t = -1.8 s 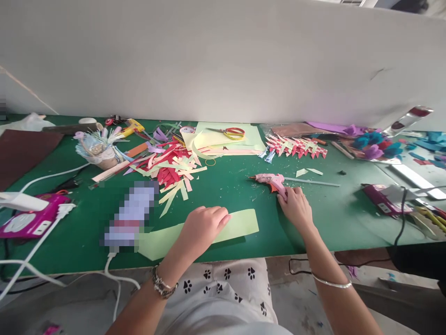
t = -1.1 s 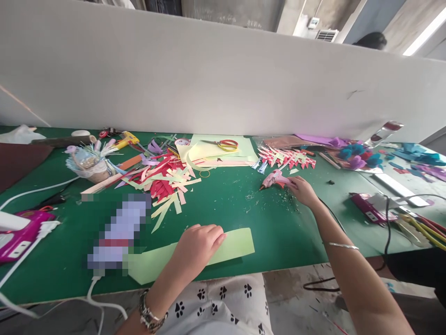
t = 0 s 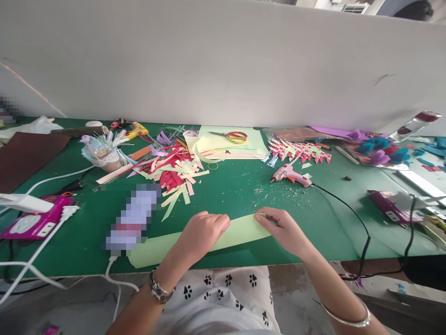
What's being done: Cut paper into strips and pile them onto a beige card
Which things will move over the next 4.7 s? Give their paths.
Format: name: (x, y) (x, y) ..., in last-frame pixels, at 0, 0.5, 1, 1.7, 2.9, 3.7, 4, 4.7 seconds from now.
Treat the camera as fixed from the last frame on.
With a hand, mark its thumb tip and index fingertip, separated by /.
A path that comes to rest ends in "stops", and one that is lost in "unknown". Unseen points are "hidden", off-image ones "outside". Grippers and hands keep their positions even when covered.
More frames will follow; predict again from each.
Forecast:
long light green paper sheet: (202, 238) (206, 243) (216, 239) (227, 232) (224, 231) (224, 230) (210, 235) (203, 233)
left hand: (226, 221)/(219, 233) (230, 224)/(227, 235) (220, 229)/(213, 239) (202, 226)/(200, 232) (234, 278)/(236, 238) (169, 218)/(165, 197) (228, 227)/(228, 217) (222, 218)/(215, 230)
right hand: (256, 216)/(255, 226) (248, 223)/(243, 221) (249, 223)/(251, 232) (233, 221)/(238, 229) (245, 219)/(250, 222) (256, 214)/(261, 221) (249, 216)/(253, 224) (245, 208)/(244, 213)

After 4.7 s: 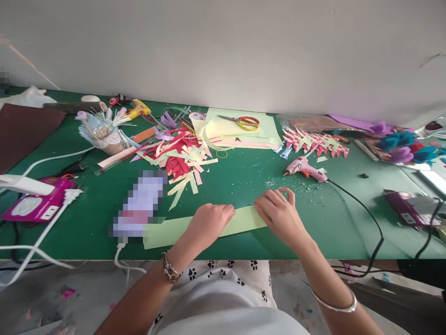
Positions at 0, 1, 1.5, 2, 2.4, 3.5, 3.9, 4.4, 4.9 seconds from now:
long light green paper sheet: (213, 225) (213, 223) (214, 223) (216, 221) (216, 222) (230, 217) (223, 216) (209, 211) (222, 222)
left hand: (232, 211)/(225, 223) (224, 223)/(236, 220) (225, 267)/(237, 229) (226, 268)/(238, 228) (224, 268)/(238, 230) (239, 215)/(235, 221) (252, 210)/(240, 220) (234, 207)/(227, 217) (236, 210)/(226, 224)
right hand: (258, 202)/(255, 206) (241, 204)/(244, 213) (241, 204)/(244, 212) (243, 242)/(234, 230) (254, 242)/(247, 228) (263, 214)/(256, 220) (267, 207)/(266, 219) (270, 213)/(262, 208) (256, 218)/(262, 229)

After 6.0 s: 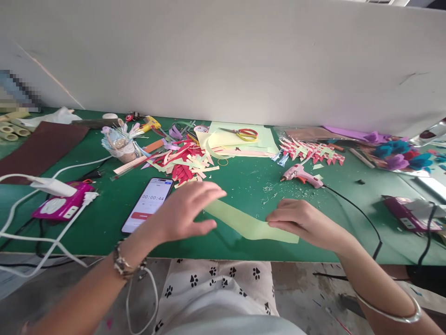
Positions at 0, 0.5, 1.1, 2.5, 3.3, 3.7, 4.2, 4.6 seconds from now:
long light green paper sheet: (240, 222) (218, 234) (210, 229) (228, 224) (228, 216) stops
left hand: (212, 217)/(218, 197) (235, 221)/(224, 228) (214, 215)/(206, 226) (230, 232)/(233, 216) (224, 233)/(222, 232) (225, 225)/(215, 227) (219, 223)/(208, 226) (211, 222)/(201, 226)
right hand: (272, 223)/(272, 231) (250, 219)/(246, 222) (282, 213)/(279, 222) (254, 223)/(250, 227) (254, 231)/(248, 231) (247, 222)/(253, 226) (250, 219)/(256, 225) (253, 218)/(254, 223)

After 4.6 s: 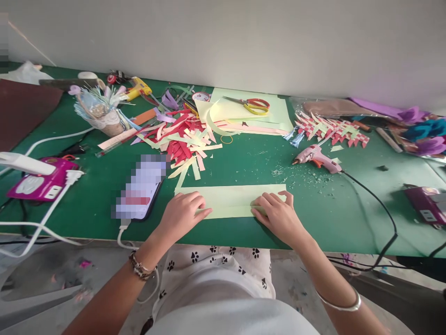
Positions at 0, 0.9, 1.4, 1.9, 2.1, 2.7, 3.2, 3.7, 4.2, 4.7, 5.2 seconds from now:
long light green paper sheet: (231, 201) (232, 202) (232, 201) (231, 202) (232, 201) (231, 199) (231, 201) (230, 202) (230, 203) (226, 213) (227, 240)
left hand: (211, 208)/(200, 211) (187, 213)/(187, 208) (213, 243)/(219, 218) (212, 248)/(216, 219) (209, 244)/(214, 214) (212, 214)/(220, 198) (233, 246)/(236, 217) (206, 246)/(208, 214) (190, 244)/(190, 217) (220, 225)/(220, 226) (219, 228)/(212, 236)
right hand: (258, 205)/(259, 210) (218, 210)/(225, 210) (219, 209)/(225, 208) (277, 208)/(278, 208) (282, 208)/(282, 208) (284, 208)/(281, 206) (236, 242)/(237, 211) (262, 240)/(264, 212) (269, 234)/(266, 213) (240, 221)/(235, 225) (275, 222)/(273, 235)

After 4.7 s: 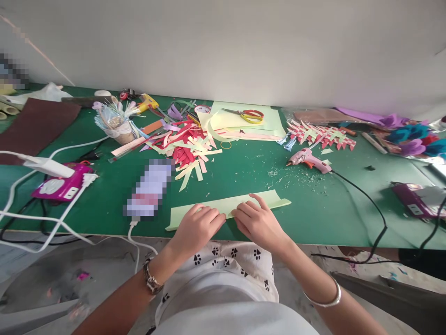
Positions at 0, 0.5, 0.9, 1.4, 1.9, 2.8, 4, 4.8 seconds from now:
long light green paper sheet: (227, 207) (228, 229) (209, 224) (220, 232) (274, 201) (219, 210) (213, 219) (221, 218)
left hand: (222, 218)/(222, 220) (221, 217)/(215, 226) (203, 220)/(197, 231) (227, 209)/(218, 222) (156, 192)/(155, 204) (211, 201)/(209, 208) (215, 206)/(211, 213) (238, 207)/(234, 219)
right hand: (240, 214)/(236, 219) (270, 212)/(270, 224) (280, 212)/(273, 204) (237, 215)/(244, 224) (298, 197)/(300, 205) (293, 194)/(289, 204) (270, 203)/(266, 202) (255, 215)/(257, 223)

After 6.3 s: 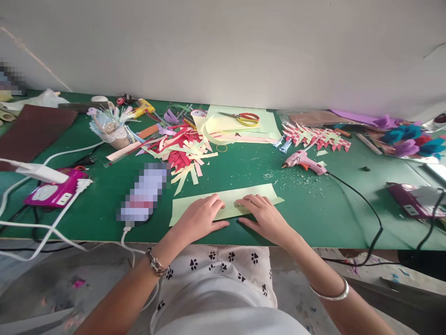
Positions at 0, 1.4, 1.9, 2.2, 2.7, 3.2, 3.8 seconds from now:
left hand: (227, 221)/(222, 212) (221, 211)/(213, 215) (210, 211)/(201, 215) (193, 210)/(188, 215) (182, 215)/(198, 209) (236, 242)/(234, 216) (237, 243)/(234, 214)
right hand: (241, 218)/(235, 204) (239, 211)/(244, 215) (239, 209)/(245, 214) (239, 209)/(245, 214) (238, 209)/(245, 214) (244, 210)/(251, 214) (253, 207)/(260, 213)

